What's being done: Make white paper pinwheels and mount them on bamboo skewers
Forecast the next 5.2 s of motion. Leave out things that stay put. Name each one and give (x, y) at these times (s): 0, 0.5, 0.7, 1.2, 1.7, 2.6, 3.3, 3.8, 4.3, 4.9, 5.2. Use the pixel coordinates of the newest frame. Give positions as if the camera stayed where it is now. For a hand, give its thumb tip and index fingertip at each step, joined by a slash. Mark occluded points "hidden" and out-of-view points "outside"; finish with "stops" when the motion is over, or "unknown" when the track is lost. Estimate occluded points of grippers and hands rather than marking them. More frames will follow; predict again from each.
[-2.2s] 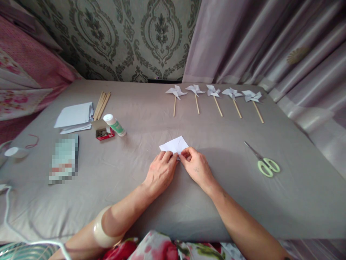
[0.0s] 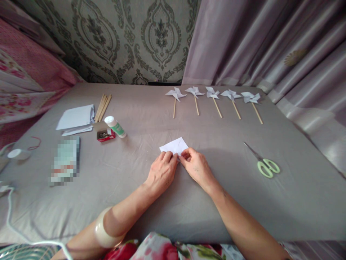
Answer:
left hand: (175, 162)/(177, 159) (174, 163)/(176, 162) (174, 164)/(176, 163) (177, 163)/(178, 158) (172, 160)/(173, 159) (179, 164)/(184, 162) (167, 157)/(174, 157) (171, 161)/(174, 162) (173, 162)/(174, 162) stops
right hand: (180, 157)/(180, 156) (180, 157)/(180, 156) (183, 155)/(182, 155) (185, 155)/(179, 151) (182, 158)/(176, 155) (191, 153)/(189, 152) (182, 159)/(179, 160) (179, 157)/(177, 159) (178, 153)/(176, 153) (177, 152)/(177, 149) (177, 153)/(178, 149)

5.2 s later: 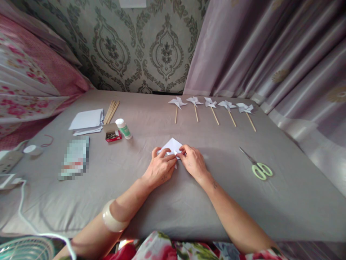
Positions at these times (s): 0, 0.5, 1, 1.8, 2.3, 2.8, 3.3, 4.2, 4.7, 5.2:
left hand: (174, 163)/(178, 163) (174, 163)/(179, 162) (173, 164)/(177, 165) (174, 163)/(177, 163) (174, 163)/(178, 164) (171, 158)/(174, 158) (170, 158)/(173, 159) (165, 153)/(168, 152) (166, 148)/(170, 147) (177, 164)/(176, 168)
right hand: (178, 154)/(179, 151) (178, 154)/(179, 152) (183, 157)/(177, 153) (182, 159)/(175, 154) (182, 158)/(174, 154) (183, 155)/(176, 152) (181, 157)/(174, 153) (191, 156)/(181, 150) (184, 157)/(180, 159) (181, 162)/(179, 164)

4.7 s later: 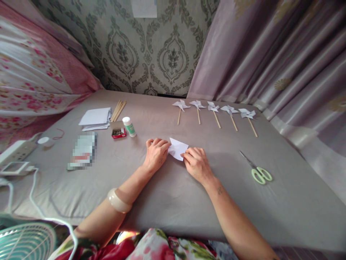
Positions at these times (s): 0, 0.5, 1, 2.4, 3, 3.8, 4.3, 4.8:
left hand: (169, 147)/(172, 146) (178, 163)/(177, 166) (176, 164)/(176, 168) stops
right hand: (184, 156)/(181, 158) (181, 161)/(180, 163) (179, 160)/(179, 160) (181, 155)/(179, 153) (181, 155)/(180, 155) (184, 154)/(181, 154) (182, 159)/(176, 157) (181, 159)/(176, 157)

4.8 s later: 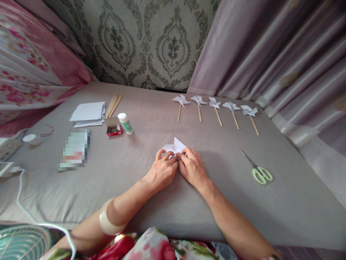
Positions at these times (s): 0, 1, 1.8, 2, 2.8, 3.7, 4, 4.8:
left hand: (176, 166)/(177, 168) (176, 166)/(176, 169) (168, 151)/(167, 154) (173, 156)/(170, 153) (169, 141)/(172, 140) (172, 140)/(173, 139) (172, 148)/(174, 147) (171, 163)/(173, 163)
right hand: (181, 159)/(176, 156) (179, 157)/(175, 155) (191, 152)/(184, 146) (198, 151)/(192, 143) (192, 156)/(189, 142) (179, 160)/(179, 162) (178, 162)/(178, 162) (179, 158)/(178, 160)

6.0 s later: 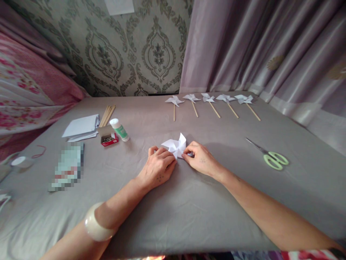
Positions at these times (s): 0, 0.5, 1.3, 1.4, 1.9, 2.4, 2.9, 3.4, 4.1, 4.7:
left hand: (176, 161)/(176, 164) (177, 162)/(179, 157) (178, 162)/(180, 158) (178, 163)/(180, 157) (178, 163)/(180, 158) (177, 162)/(180, 158) (177, 163)/(180, 158) (178, 163)/(180, 159) (177, 163)/(179, 160) (175, 158)/(176, 160)
right hand: (183, 155)/(184, 158) (183, 153)/(183, 156) (182, 154)/(183, 157) (182, 154)/(183, 157) (182, 154)/(183, 157) (183, 154)/(184, 156) (183, 153)/(184, 155) (185, 153)/(179, 151) (184, 155)/(178, 155) (180, 153)/(177, 155)

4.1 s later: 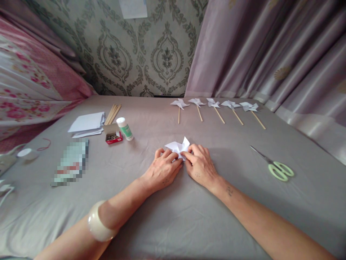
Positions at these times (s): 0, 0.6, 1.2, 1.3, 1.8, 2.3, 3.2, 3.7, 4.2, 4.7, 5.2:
white paper pinwheel without a stick: (180, 149) (179, 150) (179, 153) (179, 153) (177, 153) (182, 148) (184, 145) (187, 143) (189, 144) (191, 146) (192, 147)
left hand: (181, 165)/(182, 163) (179, 160)/(180, 162) (160, 142)/(162, 144) (159, 142)/(161, 144) (161, 144)/(163, 143) (171, 143)/(173, 143) (173, 142)/(171, 142) (175, 142)/(173, 140) (186, 148)/(184, 148) (186, 151)/(184, 152) (189, 152)/(189, 152)
right hand: (187, 158)/(181, 157) (184, 156)/(180, 158) (191, 152)/(182, 150) (192, 152)/(184, 150) (185, 157)/(179, 158) (200, 144)/(198, 135) (192, 151)/(191, 147) (193, 150)/(193, 150) (195, 154)/(194, 155) (197, 155)/(197, 157) (199, 155)/(199, 159)

